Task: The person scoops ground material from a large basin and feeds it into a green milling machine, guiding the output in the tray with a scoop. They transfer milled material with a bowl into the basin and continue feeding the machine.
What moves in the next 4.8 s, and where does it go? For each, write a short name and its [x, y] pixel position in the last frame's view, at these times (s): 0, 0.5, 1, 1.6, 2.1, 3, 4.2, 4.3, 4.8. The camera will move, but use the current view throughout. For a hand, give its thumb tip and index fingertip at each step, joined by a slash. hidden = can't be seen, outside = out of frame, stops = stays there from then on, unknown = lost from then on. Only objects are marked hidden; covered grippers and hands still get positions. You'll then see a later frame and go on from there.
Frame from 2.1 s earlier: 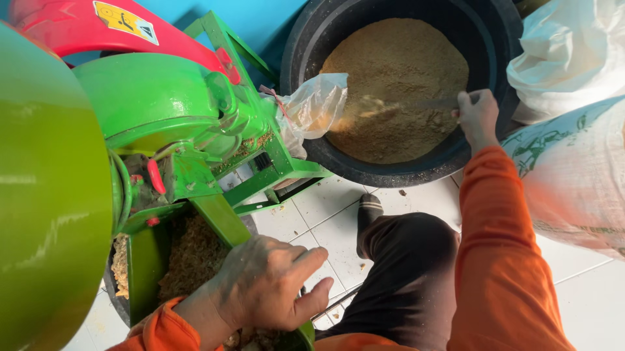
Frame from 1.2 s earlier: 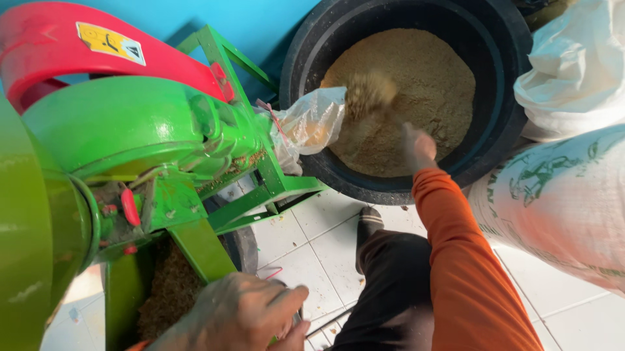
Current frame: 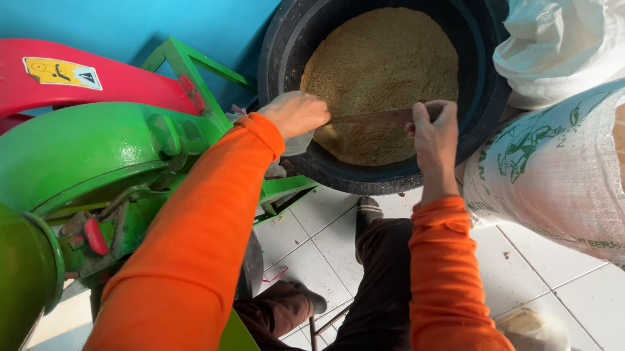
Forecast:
long metal spatula: [381, 117] [369, 111] [359, 105] [349, 100] [386, 100] [373, 91] outside outside outside
clear plastic spout sleeve: [296, 141] [296, 141] [300, 140] [295, 139] [293, 134] [296, 130] [217, 231] stops
left hand: [318, 118]/[317, 119] [314, 117]/[319, 115] [317, 113]/[319, 108] [315, 117]/[316, 115] [308, 103]/[313, 100] [301, 104]/[317, 88] outside outside [161, 281]/[162, 271]
right hand: [416, 103]/[425, 105] [291, 110]/[294, 115] [377, 85]/[376, 90] [364, 84]/[370, 87] [424, 88]/[431, 93] [388, 92]/[391, 89] outside outside outside

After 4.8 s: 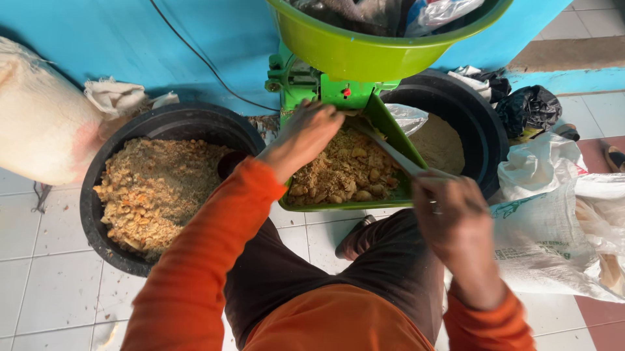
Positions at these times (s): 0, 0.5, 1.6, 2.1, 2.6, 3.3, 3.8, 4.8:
long metal spatula: [393, 152] [373, 144] [367, 137] [359, 145] [369, 141] [364, 145] [364, 139] [399, 140]
left hand: [326, 126]/[331, 121] [308, 145]/[309, 148] [318, 150]/[320, 146] [317, 164]/[315, 163] [319, 166]/[315, 165] [324, 171]/[321, 171] [322, 169]/[313, 169] [325, 154]/[337, 144]
right hand: [417, 186]/[422, 184] [393, 186]/[399, 182] [381, 171]/[384, 165] [391, 188]/[395, 182] [396, 183]/[399, 178] [395, 186]/[399, 182] [387, 180]/[390, 172] [431, 178]/[439, 175]

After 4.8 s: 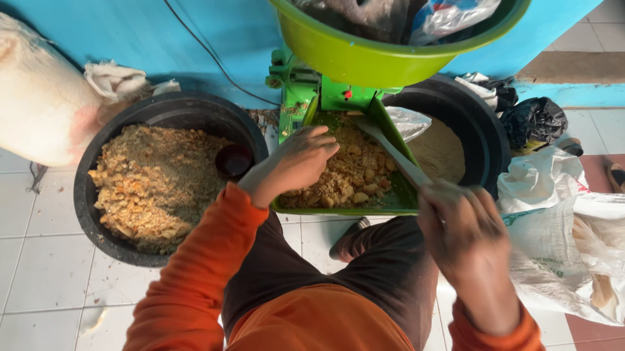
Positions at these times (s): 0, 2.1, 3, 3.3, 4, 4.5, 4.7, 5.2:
long metal spatula: [393, 152] hidden [399, 173] [377, 166] [326, 158] [326, 152] [340, 142] [357, 146]
left hand: [318, 158]/[331, 149] [346, 158]/[341, 147] [320, 169]/[306, 160] [318, 173]/[304, 166] [311, 177]/[296, 187] [313, 173]/[298, 182] [309, 177]/[298, 182] [318, 171]/[304, 170]
right hand: [424, 195]/[431, 192] [372, 139]/[379, 137] [448, 216]/[461, 220] [414, 207]/[425, 203] [359, 222]/[366, 217] [349, 202]/[355, 199] [355, 180]/[359, 174] [371, 185]/[377, 181]

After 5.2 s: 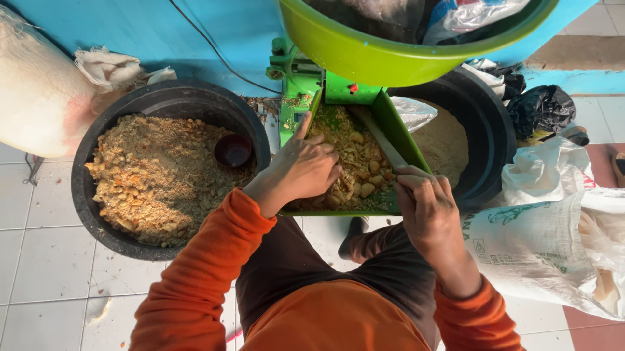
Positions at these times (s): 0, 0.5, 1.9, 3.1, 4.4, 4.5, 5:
long metal spatula: [383, 142] [452, 193] [416, 171] [421, 180] [467, 201] [429, 180] [397, 153]
left hand: [336, 167]/[321, 166] [343, 138]/[318, 148] [339, 171]/[346, 156] [340, 123]/[341, 128] [331, 124]/[327, 137] [324, 143]/[320, 146] [326, 154]/[333, 145]
right hand: [397, 183]/[404, 180] [514, 244]/[531, 232] [461, 218]/[471, 212] [453, 230]/[465, 228] [530, 251]/[566, 247] [471, 232]/[489, 227] [422, 202]/[434, 202]

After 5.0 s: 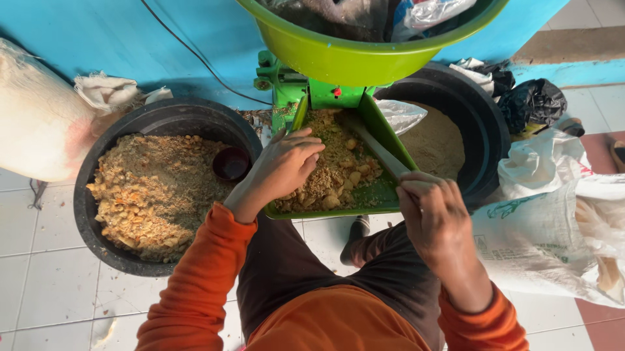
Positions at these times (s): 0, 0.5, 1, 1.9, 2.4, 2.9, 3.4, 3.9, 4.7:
long metal spatula: [378, 149] [373, 153] [353, 157] [461, 187] [387, 156] [383, 161] [345, 152] [457, 203] [385, 159]
left hand: [317, 157]/[323, 149] [311, 161]/[318, 150] [311, 170]/[306, 168] [336, 173]/[330, 169] [321, 175]/[319, 161] [311, 173]/[312, 168] [312, 174]/[307, 176] [346, 184]/[341, 184] [306, 202]/[306, 195]
right hand: [406, 194]/[415, 192] [393, 193]/[400, 191] [382, 205]/[390, 201] [554, 257]/[572, 257] [412, 197]/[420, 194] [408, 197]/[419, 196] [359, 197]/[363, 190] [544, 287]/[556, 263] [409, 202]/[420, 199]

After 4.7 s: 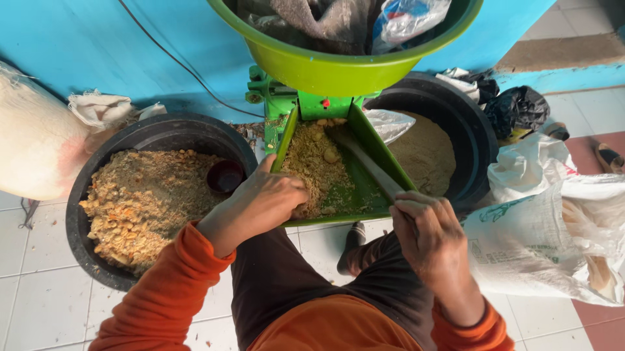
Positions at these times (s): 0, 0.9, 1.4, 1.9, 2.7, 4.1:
long metal spatula: [371, 168] [357, 165] [347, 162] [389, 177] [355, 156] [363, 155]
left hand: [297, 213]/[297, 206] [305, 179]/[305, 181] [281, 192]/[277, 201] [304, 167]/[304, 169] [314, 197]/[313, 177] [315, 185]/[313, 158]
right hand: [397, 210]/[406, 207] [387, 208]/[397, 206] [374, 204]/[383, 199] [426, 221]/[442, 219] [372, 195]/[376, 191] [387, 192]/[391, 186]

